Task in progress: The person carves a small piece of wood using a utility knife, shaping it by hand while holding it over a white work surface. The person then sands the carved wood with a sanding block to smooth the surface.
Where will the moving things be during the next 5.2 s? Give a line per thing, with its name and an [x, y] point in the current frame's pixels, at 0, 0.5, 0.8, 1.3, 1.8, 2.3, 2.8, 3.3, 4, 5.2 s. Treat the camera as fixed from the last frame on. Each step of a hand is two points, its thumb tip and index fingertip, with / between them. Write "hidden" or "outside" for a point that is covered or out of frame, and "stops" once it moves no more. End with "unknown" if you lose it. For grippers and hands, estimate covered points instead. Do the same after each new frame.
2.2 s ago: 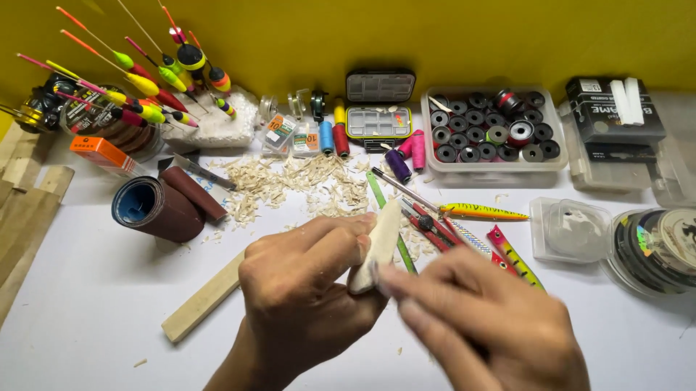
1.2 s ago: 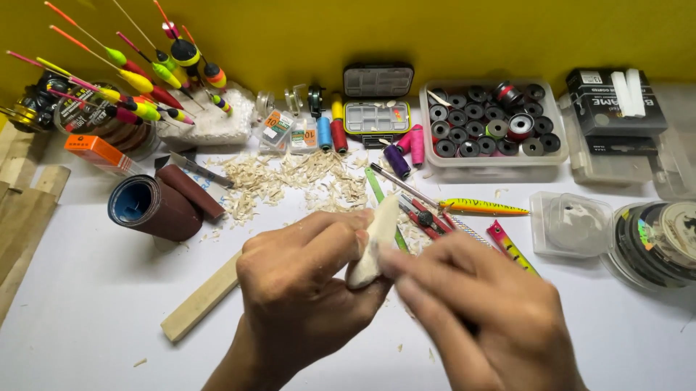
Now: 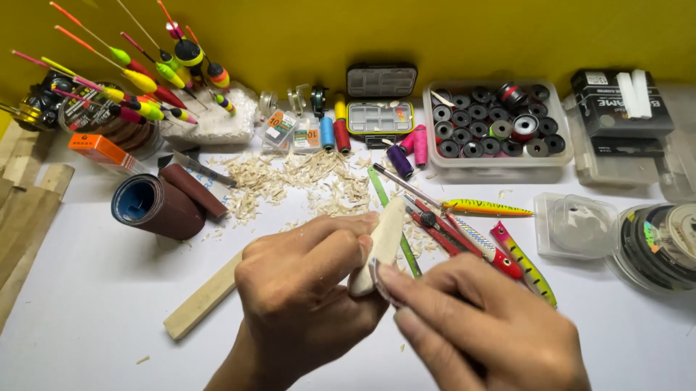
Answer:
pale carved wooden lure body: [382, 243] [383, 240] [379, 246] [382, 248] [365, 257] [377, 252] [391, 224] [395, 221] [393, 235] [373, 215]
small folded piece of sandpaper: [381, 282] [382, 286] [389, 243] [392, 244] [521, 232] [473, 207] [476, 200] [453, 193] [438, 204] [461, 187]
left hand: [379, 246]/[366, 268] [383, 244]/[359, 270] [399, 241]/[363, 266] [408, 249]/[367, 265] [360, 271]/[351, 246] [380, 291]/[343, 240] [347, 215]/[363, 192] [397, 240]/[395, 210] [381, 231]/[376, 210] [400, 230]/[395, 213]
right hand: [405, 303]/[384, 271] [405, 308]/[384, 272] [414, 273]/[391, 236] [413, 273]/[396, 237] [512, 239]/[548, 145] [425, 273]/[424, 228] [427, 236]/[437, 210] [418, 245]/[417, 206] [414, 257]/[420, 251] [414, 224]/[424, 198]

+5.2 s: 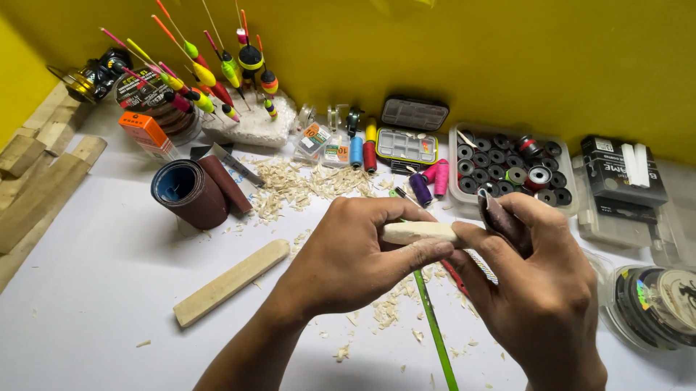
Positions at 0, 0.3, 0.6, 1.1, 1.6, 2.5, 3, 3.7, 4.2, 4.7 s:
pale carved wooden lure body: [418, 232] [434, 243] [449, 242] [429, 242] [432, 240] [424, 238] [425, 241] [425, 219] [417, 219] [434, 231]
small folded piece of sandpaper: [500, 219] [504, 219] [503, 219] [490, 222] [514, 228] [473, 221] [469, 221] [454, 227] [485, 245] [448, 214]
left hand: [448, 248]/[438, 234] [446, 266]/[457, 222] [435, 239]/[446, 226] [438, 261]/[439, 233] [437, 259]/[417, 241] [447, 231]/[417, 239] [449, 251]/[382, 256] [418, 184]/[439, 211] [419, 249]/[435, 186] [421, 208]/[441, 231]
right hand: [452, 246]/[464, 225] [455, 258]/[460, 218] [449, 250]/[458, 221] [438, 262]/[446, 217] [459, 265]/[466, 250] [453, 265]/[443, 248] [453, 260]/[440, 251] [442, 267]/[429, 268] [466, 254]/[477, 211] [451, 243]/[455, 214]

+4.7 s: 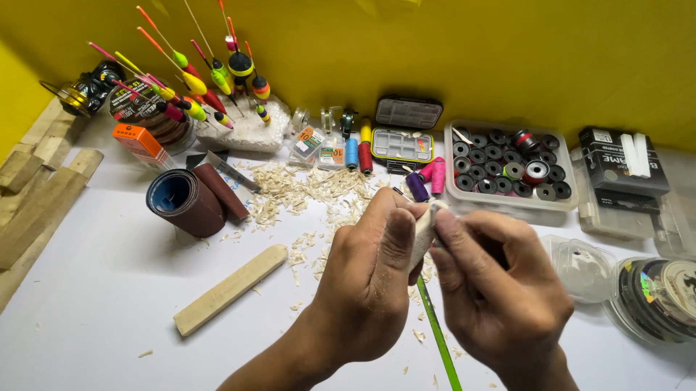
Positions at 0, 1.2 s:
small folded piece of sandpaper: [437, 215] [439, 237]
left hand: [404, 212]/[431, 232] [397, 241]/[407, 203]
right hand: [441, 244]/[444, 215] [452, 255]/[439, 232]

